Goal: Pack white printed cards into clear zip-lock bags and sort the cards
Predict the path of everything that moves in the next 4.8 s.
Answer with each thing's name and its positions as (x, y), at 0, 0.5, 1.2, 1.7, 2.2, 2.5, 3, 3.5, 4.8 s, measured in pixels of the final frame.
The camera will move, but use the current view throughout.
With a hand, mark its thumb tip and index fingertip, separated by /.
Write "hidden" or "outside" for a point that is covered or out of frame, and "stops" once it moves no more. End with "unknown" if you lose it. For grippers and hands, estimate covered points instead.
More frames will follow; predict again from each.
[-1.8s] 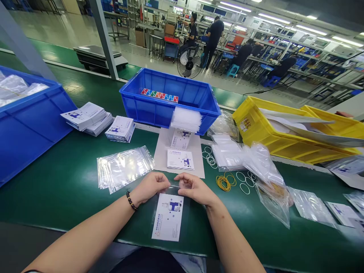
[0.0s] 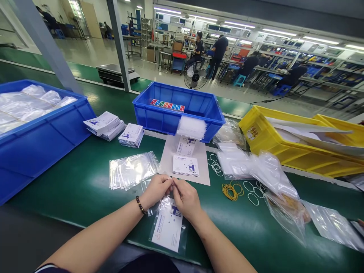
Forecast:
white printed card: (185, 165) (185, 165) (185, 165) (186, 164) (183, 172) (195, 169) (172, 217) (172, 216) (171, 223)
clear zip-lock bag: (156, 197) (166, 209) (171, 212) (178, 208) (178, 208) (177, 215) (172, 216) (173, 214) (171, 220)
left hand: (175, 178)/(171, 189) (176, 186)/(168, 193) (173, 180)/(171, 183) (179, 178)/(177, 172) (179, 175)/(171, 186) (179, 194)/(176, 198) (179, 187)/(178, 191) (177, 187)/(174, 190) (176, 185)/(169, 190)
right hand: (175, 186)/(169, 180) (181, 181)/(178, 187) (183, 188)/(188, 195) (193, 172)/(192, 167) (193, 172)/(194, 167) (203, 170)/(204, 165) (182, 196)/(183, 200) (181, 188)/(183, 191) (179, 183)/(173, 175)

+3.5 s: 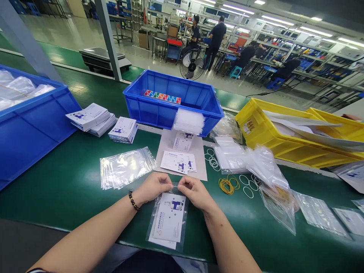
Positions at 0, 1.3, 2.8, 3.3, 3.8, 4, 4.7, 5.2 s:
white printed card: (175, 162) (175, 162) (175, 162) (179, 164) (182, 185) (168, 218) stops
clear zip-lock bag: hidden (157, 192) (169, 205) (171, 206) (164, 215) (168, 215) (169, 213) (168, 211)
left hand: (174, 185)/(170, 189) (173, 183)/(166, 189) (164, 168)/(164, 166) (169, 170)/(167, 178) (173, 189)/(171, 194) (175, 186)/(173, 190) (174, 186)/(171, 189) (148, 166)/(144, 168)
right hand: (178, 186)/(180, 189) (176, 181)/(169, 172) (179, 181)/(178, 179) (187, 170)/(187, 161) (191, 172)/(189, 169) (178, 192)/(177, 196) (177, 185)/(179, 190) (178, 181)/(177, 179)

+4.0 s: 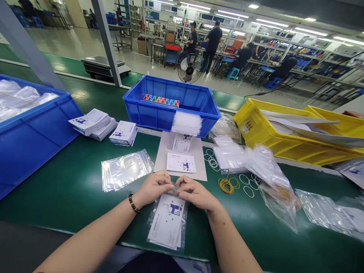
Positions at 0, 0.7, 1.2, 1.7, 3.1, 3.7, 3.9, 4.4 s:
clear zip-lock bag: hidden hidden (128, 168) (153, 182) (167, 204) (173, 204) stops
left hand: (174, 186)/(172, 190) (173, 186)/(171, 189) (148, 167)/(144, 170) (158, 176)/(152, 183) (167, 175)/(162, 183) (169, 169)/(171, 169) (169, 169)/(172, 169) (174, 175)/(170, 181)
right hand: (177, 192)/(176, 196) (176, 186)/(178, 190) (177, 182)/(176, 180) (175, 179)/(172, 172) (173, 184)/(169, 183) (189, 173)/(189, 166) (187, 173)/(187, 167) (194, 167)/(191, 161)

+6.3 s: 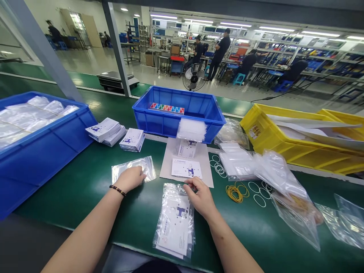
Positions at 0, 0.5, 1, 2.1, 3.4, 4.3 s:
white printed card: (187, 168) (187, 168) (187, 168) (187, 168) (188, 191) (172, 224)
clear zip-lock bag: (135, 170) (170, 205) (169, 205) (176, 212) (168, 218) (173, 220)
left hand: (144, 173)/(140, 177) (174, 188)/(165, 196) (181, 183)/(175, 192) (171, 175)/(172, 173) (180, 194)/(177, 197) (179, 192)/(177, 194)
right hand: (185, 185)/(184, 185) (180, 184)/(176, 177) (181, 186)/(178, 193) (192, 180)/(189, 175) (197, 178)/(196, 178) (181, 191)/(183, 196)

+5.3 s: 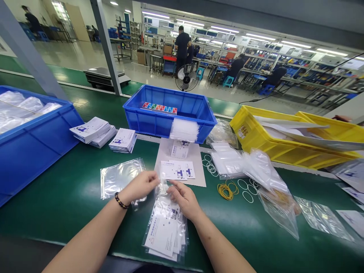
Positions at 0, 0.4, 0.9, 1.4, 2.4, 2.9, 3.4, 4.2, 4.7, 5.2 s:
white printed card: (173, 170) (173, 170) (173, 170) (173, 170) (185, 167) (165, 226) (165, 223) (163, 228) stops
clear zip-lock bag: (149, 193) (159, 208) (164, 212) (157, 214) (167, 217) (166, 223) (166, 220) (165, 219) (165, 224) (165, 224)
clear zip-lock bag: hidden hidden hidden hidden hidden hidden hidden (121, 176) (157, 203) (156, 204)
left hand: (159, 181)/(155, 187) (171, 180)/(167, 192) (174, 190)/(164, 197) (169, 185)/(166, 189) (169, 191)/(167, 194) (173, 190)/(171, 193) (170, 190)/(167, 192) (136, 175)/(139, 171) (170, 189)/(167, 190) (173, 183)/(166, 193)
right hand: (171, 188)/(167, 183) (173, 190)/(166, 181) (179, 183)/(176, 192) (174, 190)/(173, 196) (193, 172)/(195, 164) (175, 197)/(176, 203) (175, 191)/(177, 193) (175, 186)/(176, 191) (174, 186)/(171, 177) (171, 188)/(167, 191)

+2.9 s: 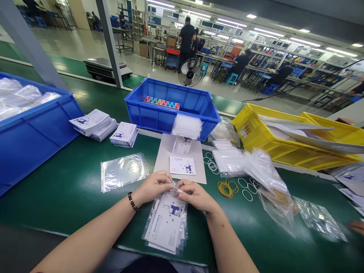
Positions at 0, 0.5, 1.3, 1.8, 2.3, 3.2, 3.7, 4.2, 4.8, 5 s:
white printed card: (183, 165) (183, 165) (183, 165) (183, 165) (183, 165) (183, 165) (180, 165) (177, 167) (170, 205) (165, 219)
clear zip-lock bag: hidden hidden (122, 170) (159, 198) (158, 199) (155, 209) (165, 212) (165, 212) (166, 214) (165, 215)
left hand: (175, 186)/(172, 189) (171, 186)/(168, 188) (137, 170)/(140, 165) (171, 184)/(168, 186) (174, 179)/(167, 189) (167, 179)/(158, 186) (169, 174)/(168, 169) (170, 173)/(164, 181) (173, 185)/(171, 190) (175, 186)/(173, 183)
right hand: (177, 193)/(177, 198) (176, 187)/(178, 189) (177, 182)/(177, 187) (175, 182)/(172, 173) (173, 184)/(169, 187) (170, 191)/(173, 198) (183, 175)/(185, 169) (186, 172)/(186, 165) (183, 183)/(180, 183) (176, 191)/(174, 194)

